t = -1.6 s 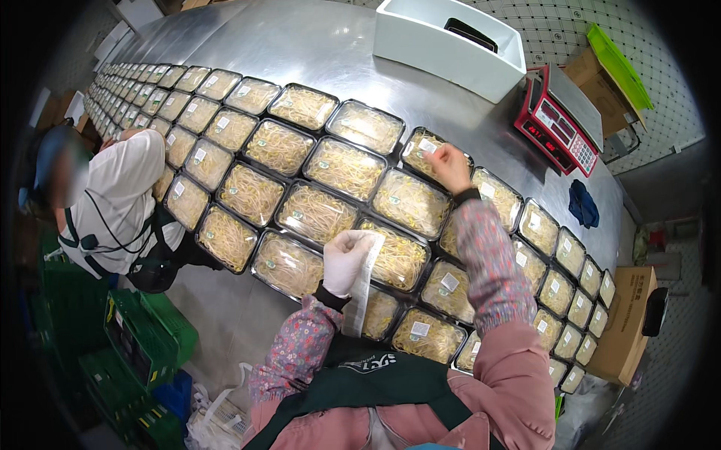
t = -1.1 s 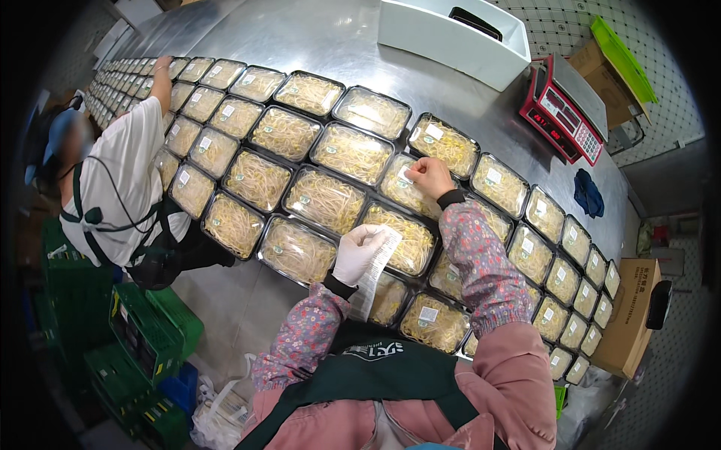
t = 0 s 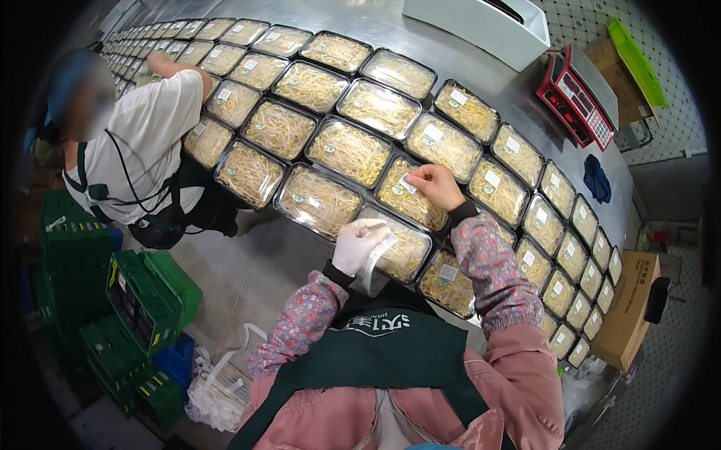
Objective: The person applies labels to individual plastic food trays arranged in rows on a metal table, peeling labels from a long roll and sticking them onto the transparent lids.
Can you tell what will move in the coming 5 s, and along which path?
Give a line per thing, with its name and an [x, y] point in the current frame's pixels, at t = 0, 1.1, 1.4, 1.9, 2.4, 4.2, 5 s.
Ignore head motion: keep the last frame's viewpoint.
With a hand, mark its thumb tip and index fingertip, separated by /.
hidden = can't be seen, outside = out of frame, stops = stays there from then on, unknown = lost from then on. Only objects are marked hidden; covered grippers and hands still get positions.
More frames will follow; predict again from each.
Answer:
long white label strip: [376, 253] [344, 272] [336, 270] [301, 259] [273, 253] [324, 180] [327, 150]
left hand: [384, 233]/[382, 220] [348, 260]/[350, 258] [336, 258]/[339, 253] [301, 255]/[306, 253] [270, 240]/[274, 238] [326, 143]/[325, 149] [319, 117]/[318, 124]
right hand: [407, 180]/[413, 185] [390, 221]/[391, 222] [384, 223]/[400, 220] [318, 190]/[324, 194] [294, 213]/[303, 201] [362, 117]/[351, 115] [359, 89]/[357, 82]

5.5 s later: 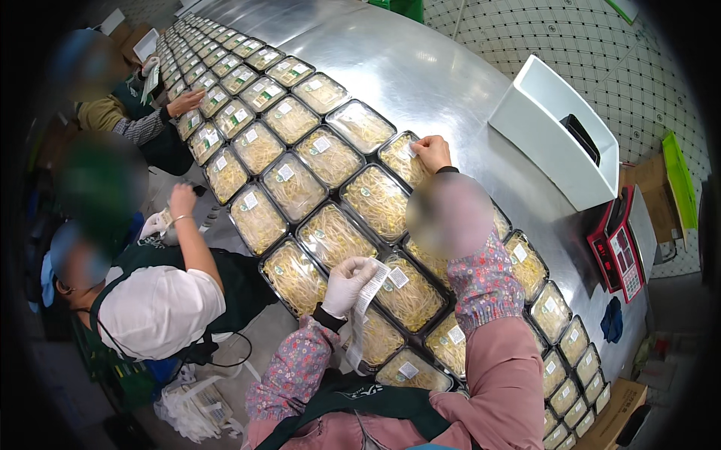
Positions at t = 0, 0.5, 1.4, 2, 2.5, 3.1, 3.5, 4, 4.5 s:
long white label strip: [367, 295] [359, 278] [333, 298] [311, 308] [295, 350] [212, 400] [168, 399] [86, 310] [58, 246]
small white label: hidden [361, 252] [370, 192] [370, 192] [370, 192] hidden hidden hidden hidden
small white label: hidden hidden [332, 256] [329, 228] [329, 228] hidden hidden hidden hidden
left hand: [374, 266]/[376, 264] [356, 250]/[354, 255] [332, 278]/[333, 279] [303, 296]/[305, 303] [289, 339]/[293, 340] [205, 392]/[209, 392] [158, 391]/[160, 389] [65, 313]/[66, 308] [41, 246]/[42, 241]
right hand: [412, 145]/[418, 149] [369, 241]/[369, 242] [341, 253]/[344, 255] [319, 278]/[324, 281] [295, 250]/[303, 255] [314, 250]/[319, 239] [355, 281]/[361, 269] [278, 258]/[284, 256] [205, 218]/[209, 219]

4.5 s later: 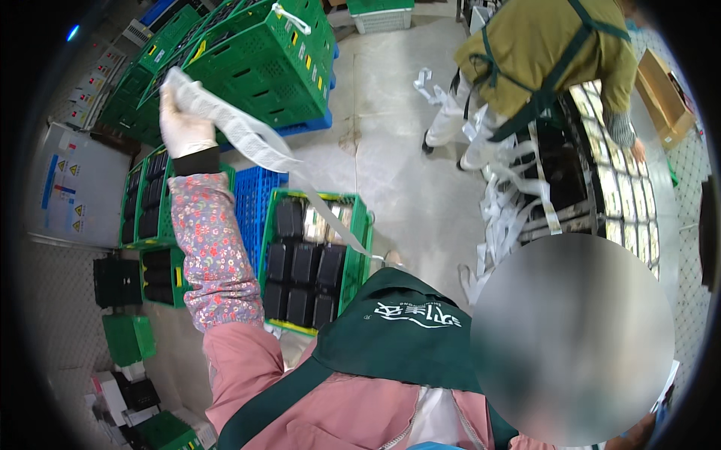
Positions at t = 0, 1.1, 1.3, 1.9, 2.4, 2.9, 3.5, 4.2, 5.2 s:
long white label strip: [234, 126] [273, 3] outside outside outside outside outside outside outside
left hand: [166, 88]/[177, 75] outside outside outside outside outside outside outside outside
right hand: [546, 328]/[546, 330] [390, 59]/[389, 58] outside outside [513, 1]/[515, 4] outside [525, 8]/[531, 13] [541, 14]/[545, 17] outside

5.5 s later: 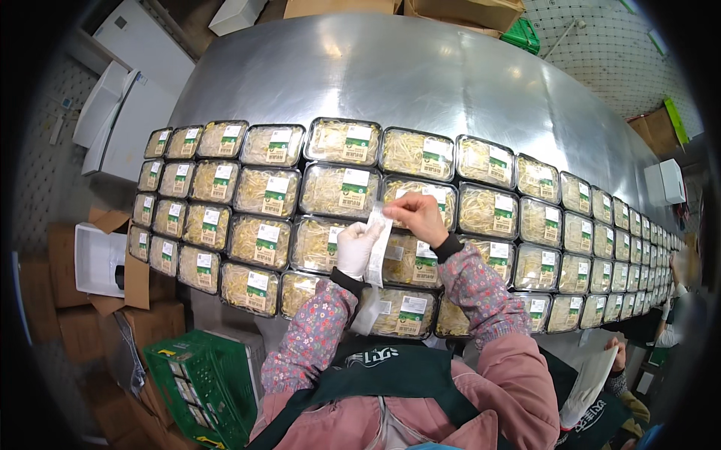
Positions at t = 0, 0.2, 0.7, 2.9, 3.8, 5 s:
long white label strip: [376, 247] [380, 262] [385, 252] [436, 286] [414, 344] [410, 327]
small white label: [381, 210] [408, 144] [404, 146] [404, 146] [404, 146] hidden
left hand: [380, 226]/[379, 230] [385, 234]/[383, 239] [387, 221]/[387, 226] [429, 275]/[429, 277] [417, 340]/[412, 341] [307, 355]/[309, 345]
right hand: [393, 201]/[394, 202] [409, 143]/[413, 147] [411, 202]/[411, 207] [472, 252]/[484, 245] [471, 307]/[468, 304] [411, 325]/[411, 324]

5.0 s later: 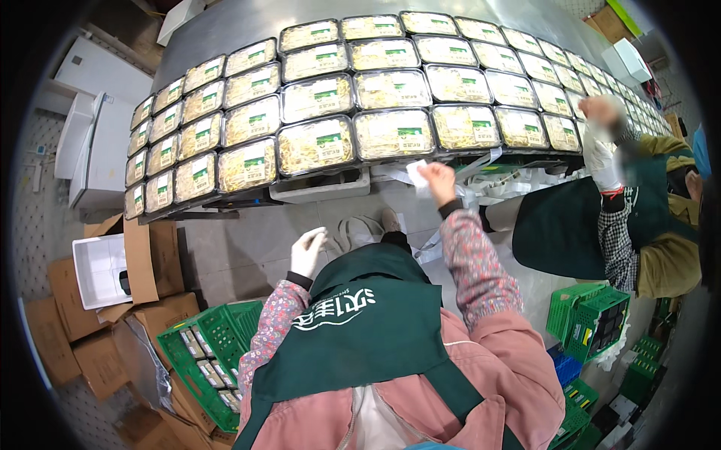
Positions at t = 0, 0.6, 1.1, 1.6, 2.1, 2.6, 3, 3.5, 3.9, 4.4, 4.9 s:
long white label strip: [418, 174] [340, 234] [293, 220] [294, 211] [287, 171] [311, 162] [300, 134] [291, 153] [251, 133] [210, 127] [219, 128]
small white label: hidden [334, 202] [311, 137] [299, 139] [299, 139] [299, 139] hidden hidden hidden hidden hidden
small white label: hidden hidden hidden [301, 112] [299, 94] [299, 94] [299, 94] [299, 94] hidden hidden hidden
small white label: hidden hidden hidden hidden hidden hidden [290, 109] [297, 41] [293, 32] [293, 32] hidden
small white label: hidden hidden hidden hidden hidden hidden hidden hidden [260, 132] [197, 76] [197, 76]
small white label: hidden hidden hidden hidden hidden hidden hidden hidden hidden [201, 102] [239, 55]
left hand: [321, 236]/[320, 227] [342, 213]/[344, 210] [285, 213]/[288, 204] [288, 190]/[291, 189] [278, 151]/[279, 155] [300, 141]/[302, 140] [291, 120]/[296, 124] [281, 144]/[283, 143] [241, 123]/[244, 126] [203, 110]/[207, 109] [214, 116]/[216, 122]
right hand: [419, 170]/[418, 171] [343, 197]/[343, 196] [310, 136]/[325, 128] [302, 110]/[306, 111] [301, 115]/[308, 112] [304, 60]/[312, 58] [295, 98]/[299, 105] [299, 39]/[306, 35] [244, 104]/[247, 109] [208, 102]/[212, 106] [244, 53]/[250, 54]

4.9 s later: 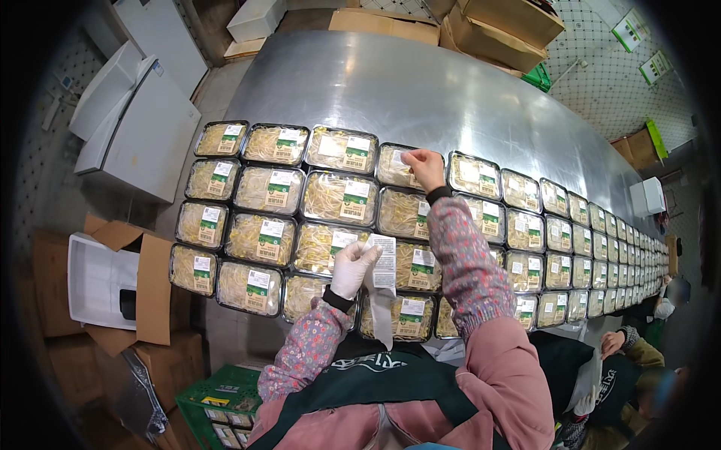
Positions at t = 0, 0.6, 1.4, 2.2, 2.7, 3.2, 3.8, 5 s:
long white label strip: [382, 270] [375, 275] [368, 291] [360, 305] [370, 310] [367, 316] [340, 328] [311, 346]
small white label: hidden [378, 243] [400, 205] stops
left hand: [377, 249]/[375, 255] [372, 248]/[370, 254] [371, 272]/[372, 272] [365, 281]/[367, 281] [369, 297]/[370, 295] [366, 303]/[365, 302] [340, 316]/[338, 316] [303, 338]/[306, 349]
right hand: [402, 157]/[406, 159] [386, 245]/[382, 244] [403, 206]/[415, 202] [411, 221]/[414, 221] [396, 257]/[399, 258] [381, 301]/[379, 300] [384, 309]/[404, 306] [302, 292]/[309, 288]

